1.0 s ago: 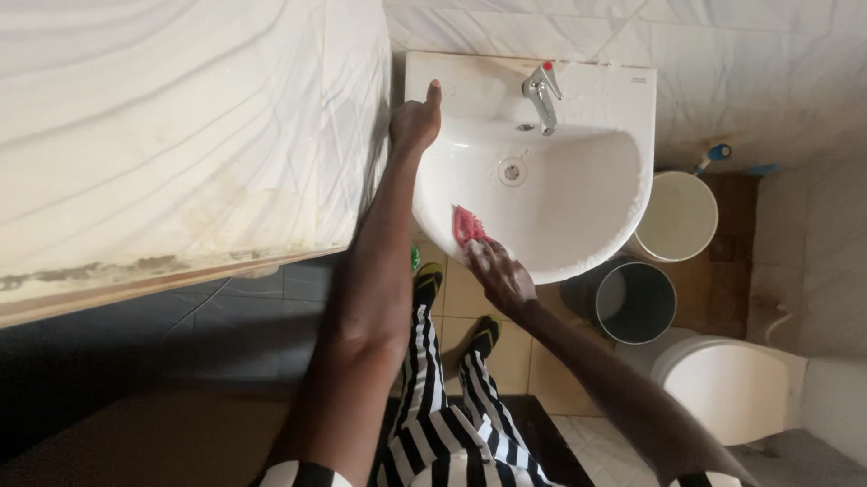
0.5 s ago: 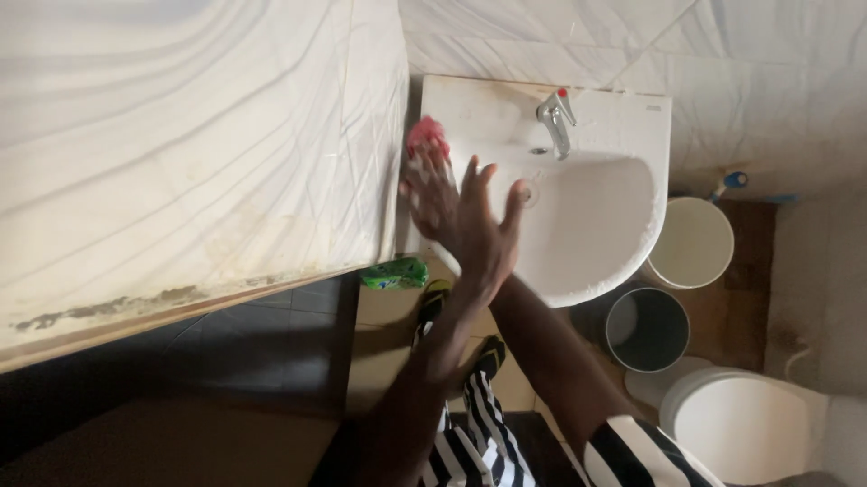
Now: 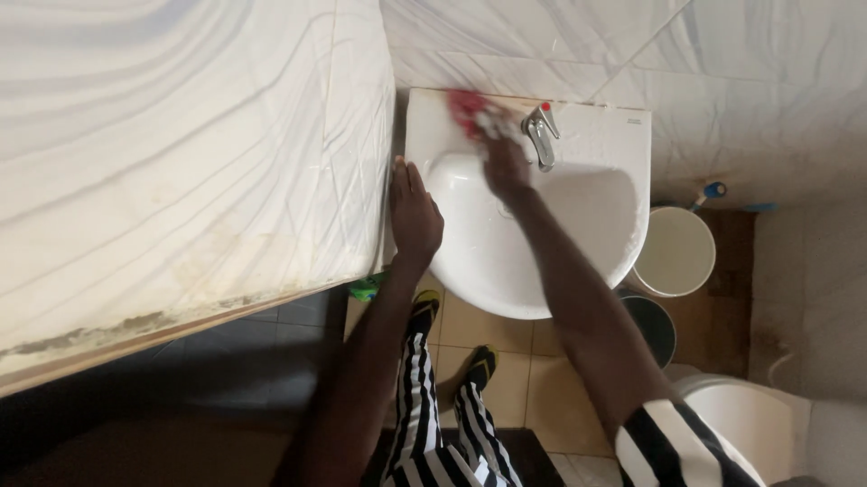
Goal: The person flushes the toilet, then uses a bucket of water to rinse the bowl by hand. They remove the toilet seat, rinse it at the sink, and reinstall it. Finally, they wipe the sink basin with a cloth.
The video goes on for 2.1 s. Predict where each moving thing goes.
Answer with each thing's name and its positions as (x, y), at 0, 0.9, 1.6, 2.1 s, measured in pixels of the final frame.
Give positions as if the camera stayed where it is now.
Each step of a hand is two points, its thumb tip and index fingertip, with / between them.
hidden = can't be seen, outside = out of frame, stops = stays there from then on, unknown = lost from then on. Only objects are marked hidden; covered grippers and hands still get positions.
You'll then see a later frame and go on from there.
red cleaning cloth: (467, 112) (446, 95) (419, 94) (421, 124)
left hand: (427, 194)/(408, 163) (437, 188)/(402, 182) (437, 183)/(409, 179) (446, 181)/(405, 166)
right hand: (480, 146)/(470, 122) (459, 118)/(452, 104) (423, 121)/(414, 104) (423, 150)/(410, 129)

